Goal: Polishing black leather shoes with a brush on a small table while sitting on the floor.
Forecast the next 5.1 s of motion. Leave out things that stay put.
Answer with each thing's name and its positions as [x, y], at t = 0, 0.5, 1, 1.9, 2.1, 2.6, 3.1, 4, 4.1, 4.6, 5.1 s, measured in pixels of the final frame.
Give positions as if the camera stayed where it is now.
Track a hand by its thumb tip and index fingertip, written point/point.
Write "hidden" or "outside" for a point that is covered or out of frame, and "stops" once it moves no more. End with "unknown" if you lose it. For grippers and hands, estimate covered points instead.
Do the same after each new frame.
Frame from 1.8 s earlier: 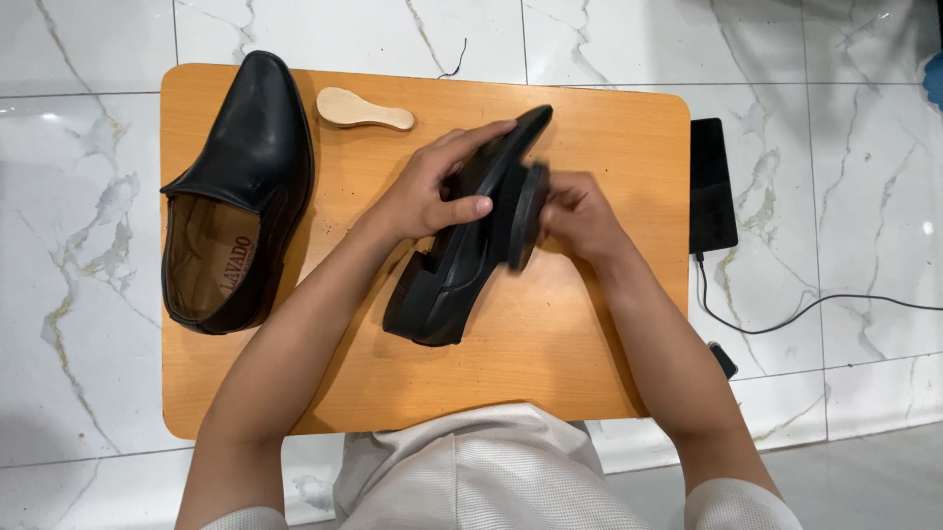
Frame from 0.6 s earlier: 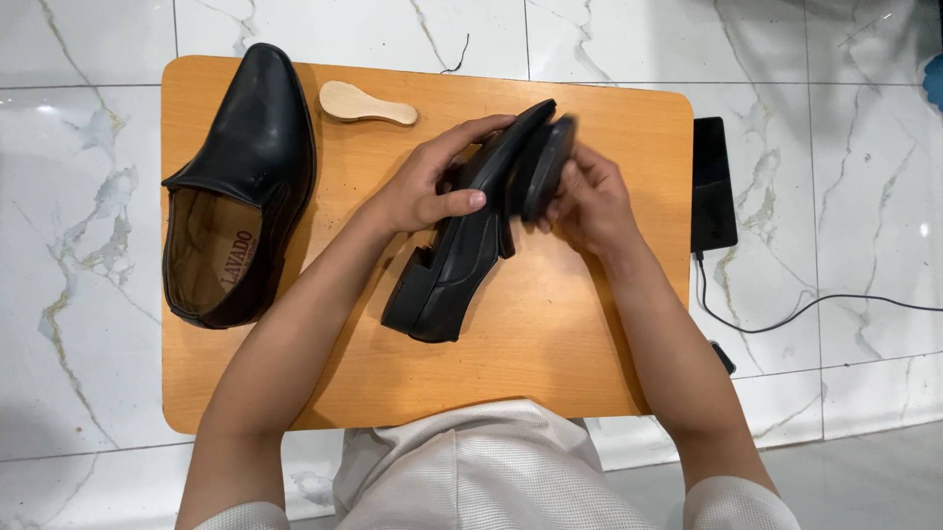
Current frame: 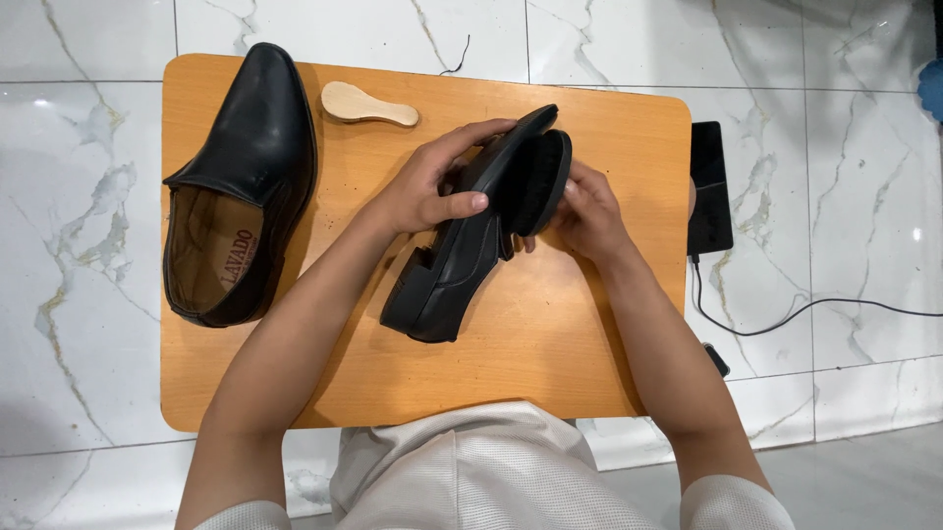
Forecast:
black leather shoe: [464, 236] [464, 227] [465, 222] [472, 214] [472, 206] [475, 209] [478, 210] [450, 187] [448, 187] [457, 201] [462, 207]
black oval shoe brush: [539, 183] [538, 180] [531, 189] [543, 149] [527, 149] [521, 162] [535, 151] [521, 172] [523, 162] [556, 139] [562, 138]
left hand: [487, 206]/[510, 124] [481, 197]/[503, 118] [469, 192]/[494, 108] [483, 180]/[503, 104] [471, 175]/[487, 99] [478, 181]/[489, 100] [487, 177]/[495, 99] [421, 151]/[469, 90] [414, 153]/[462, 99] [429, 154]/[468, 131] [440, 159]/[490, 143]
right hand: [565, 183]/[548, 176] [533, 206]/[534, 205] [528, 212]/[542, 197] [544, 171]/[552, 128] [524, 158]/[528, 130] [522, 193]/[537, 123] [526, 173]/[554, 114] [519, 204]/[536, 130] [517, 197]/[534, 125] [559, 159]/[555, 118] [585, 144]/[564, 139]

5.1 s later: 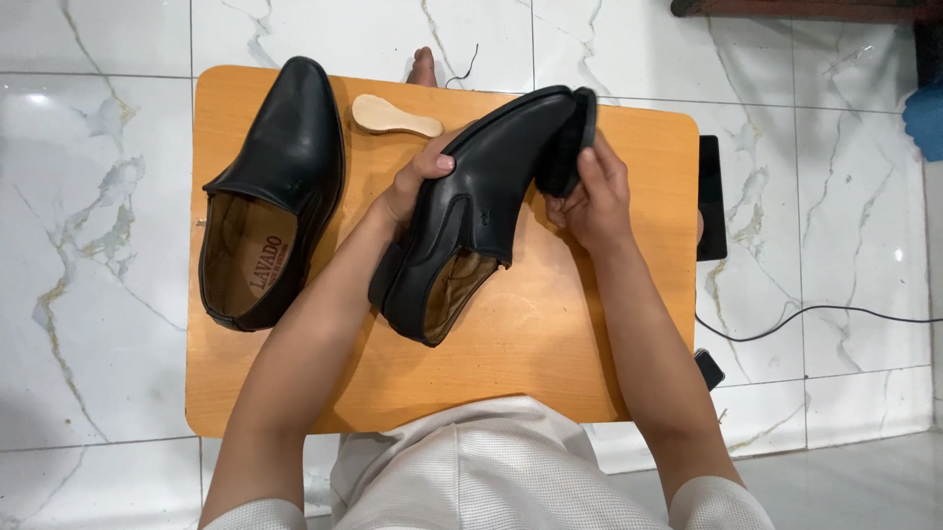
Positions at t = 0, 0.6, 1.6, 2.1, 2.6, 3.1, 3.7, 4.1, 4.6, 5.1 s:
black leather shoe: [470, 206] [467, 205] [478, 198] [492, 205] [486, 168] [474, 157] [474, 172] [516, 136] [529, 142] [523, 134]
black oval shoe brush: [569, 141] [560, 142] [554, 161] [547, 161] [534, 170] [533, 209] [531, 221] [594, 122] [593, 189] [559, 251]
left hand: [451, 158]/[499, 144] [436, 164]/[479, 137] [457, 142]/[501, 104] [498, 180]/[501, 95] [494, 180]/[469, 81] [491, 154]/[454, 74] [490, 152]/[461, 72] [526, 133]/[485, 57] [519, 129]/[497, 60] [514, 123]/[486, 49]
right hand: [591, 147]/[570, 142] [571, 157]/[556, 130] [564, 185]/[556, 134] [559, 201]/[545, 120] [559, 200]/[538, 130] [557, 229]/[530, 187] [550, 229]/[535, 207] [605, 123]/[576, 118] [624, 171]/[598, 158] [591, 239]/[571, 209]

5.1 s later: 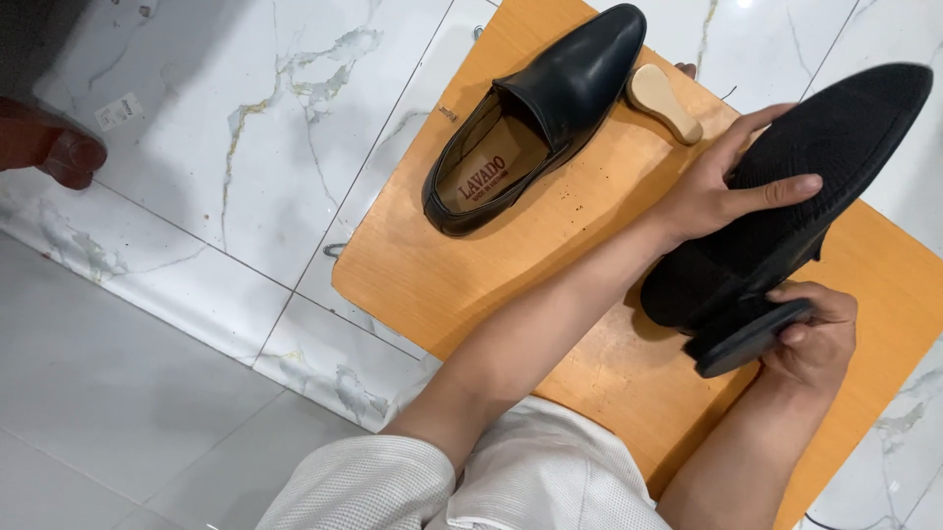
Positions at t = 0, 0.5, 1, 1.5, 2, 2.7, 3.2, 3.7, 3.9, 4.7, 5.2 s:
black leather shoe: [781, 206] [760, 194] [761, 227] [789, 248] [789, 248] [789, 248] [789, 248] [789, 248] [788, 239] [711, 259] [707, 266]
black oval shoe brush: [747, 333] [723, 336] [828, 297] [820, 282] [827, 287] [801, 295] [808, 295] [833, 279] [804, 277] [764, 263] [803, 259]
left hand: [802, 195]/[796, 110] [779, 183]/[771, 94] [800, 179]/[769, 114] [561, 450]/[614, 437] [462, 359]/[492, 353] [482, 289]/[515, 282] [608, 502]/[739, 513] [742, 263]/[774, 226] [819, 224]/[831, 164] [753, 237]/[790, 202] [751, 245]/[786, 212]
right hand: [802, 341]/[782, 300] [755, 338]/[751, 301] [898, 273]/[867, 255] [894, 252]/[869, 233] [901, 259]/[880, 239] [861, 269]/[842, 249] [863, 265]/[845, 247] [902, 260]/[870, 246] [883, 253]/[842, 241] [852, 256]/[814, 248] [893, 261]/[860, 254]

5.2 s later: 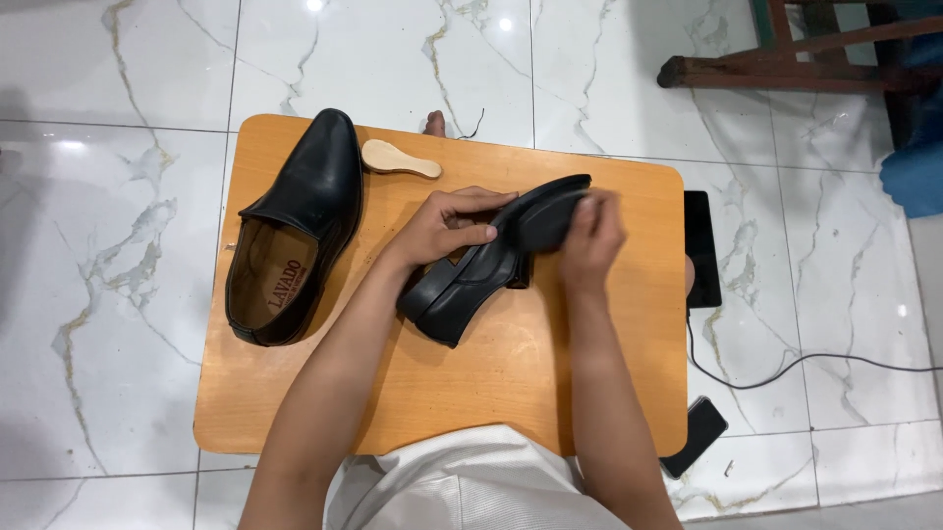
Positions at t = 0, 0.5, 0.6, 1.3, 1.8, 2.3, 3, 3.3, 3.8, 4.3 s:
black leather shoe: [483, 262] [484, 262] [485, 263] [487, 247] [486, 238] [494, 250] stops
black oval shoe brush: [545, 222] [588, 200] [547, 225] [565, 202] [546, 195] [548, 201] [538, 204] [539, 201] [553, 190] [543, 177]
left hand: [496, 233]/[509, 196] [497, 237]/[510, 197] [496, 236]/[510, 197] [496, 221]/[506, 181] [496, 221]/[499, 169] [496, 230]/[499, 172] [495, 228]/[494, 175] [495, 231]/[493, 172] [502, 235]/[503, 173] [500, 236]/[496, 163]
right hand: [592, 197]/[579, 199] [619, 190]/[603, 193] [598, 200]/[581, 199] [604, 181]/[582, 193] [585, 173]/[565, 196] [585, 181]/[583, 173] [560, 199]/[564, 204] [525, 219]/[561, 202] [538, 198]/[565, 219] [526, 188]/[564, 199]

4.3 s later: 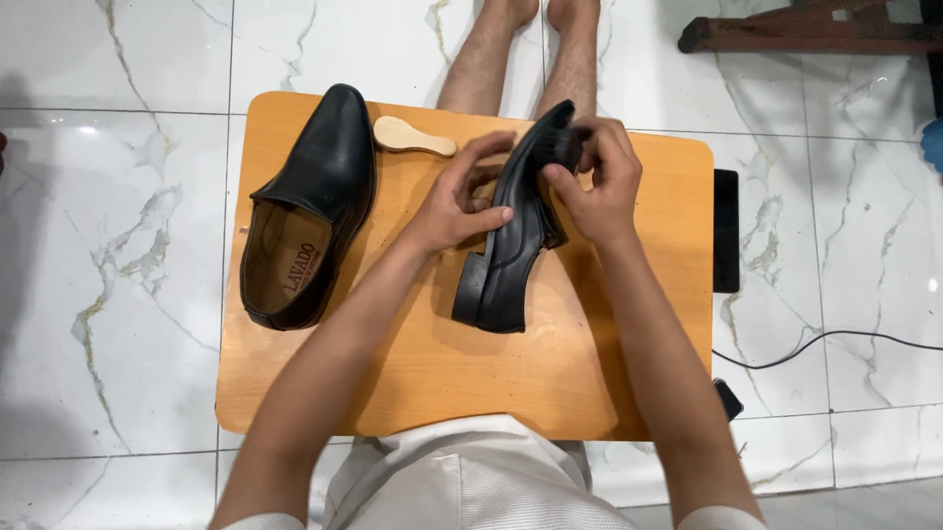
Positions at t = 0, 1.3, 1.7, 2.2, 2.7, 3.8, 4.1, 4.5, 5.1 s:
black leather shoe: [511, 225] [517, 227] [515, 228] [520, 237] [522, 248] [494, 252] stops
black oval shoe brush: [560, 149] [578, 134] [565, 151] [561, 170] [550, 189] [572, 162] [570, 164] [563, 168] [560, 169]
left hand: [516, 212]/[511, 134] [504, 228]/[518, 139] [505, 224]/[515, 137] [508, 222]/[523, 153] [516, 247]/[526, 144] [493, 249]/[529, 163] [493, 246]/[528, 161] stops
right hand: [543, 160]/[582, 171] [586, 128]/[593, 129] [573, 137]/[577, 130] [593, 135]/[572, 166] [579, 159]/[553, 175] [595, 132]/[607, 117] [604, 120]/[594, 155] [594, 124]/[587, 162] [594, 126]/[584, 169]

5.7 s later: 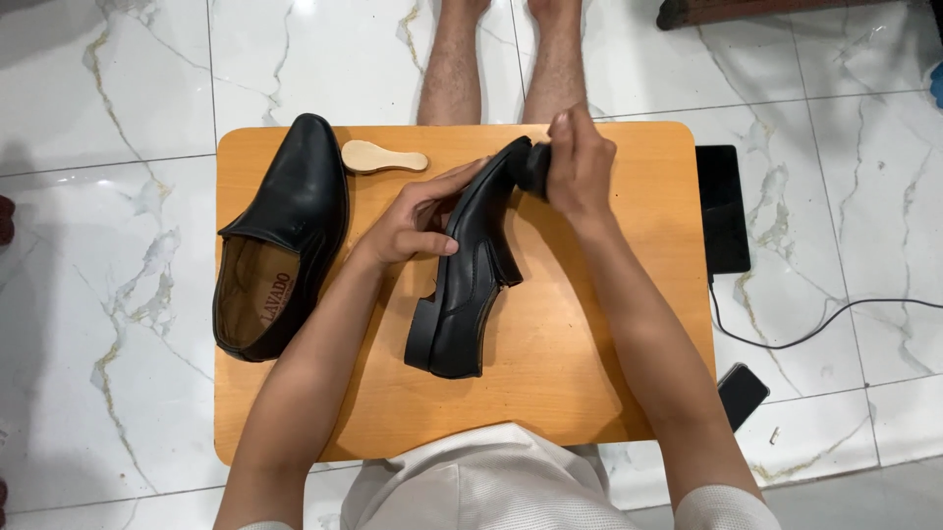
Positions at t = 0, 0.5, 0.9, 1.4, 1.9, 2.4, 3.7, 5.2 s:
black leather shoe: [473, 261] [471, 266] [471, 265] [465, 266] [467, 261] [469, 261] [429, 312] [468, 291]
black oval shoe brush: [533, 169] [525, 186] [524, 186] [512, 205] [520, 176] [510, 190] [507, 194] [485, 174]
left hand: [461, 253]/[484, 166] [463, 258]/[488, 171] [467, 255]/[487, 169] [466, 247]/[482, 167] [462, 238]/[478, 161] [460, 238]/[478, 161] [447, 227]/[482, 189] [449, 180]/[443, 175]
right hand: [559, 120]/[549, 137] [509, 148]/[548, 106] [511, 148]/[545, 102] [500, 172]/[523, 123] [545, 135]/[542, 116] [534, 145]/[525, 130] [521, 146]/[520, 156] [486, 180]/[485, 149]

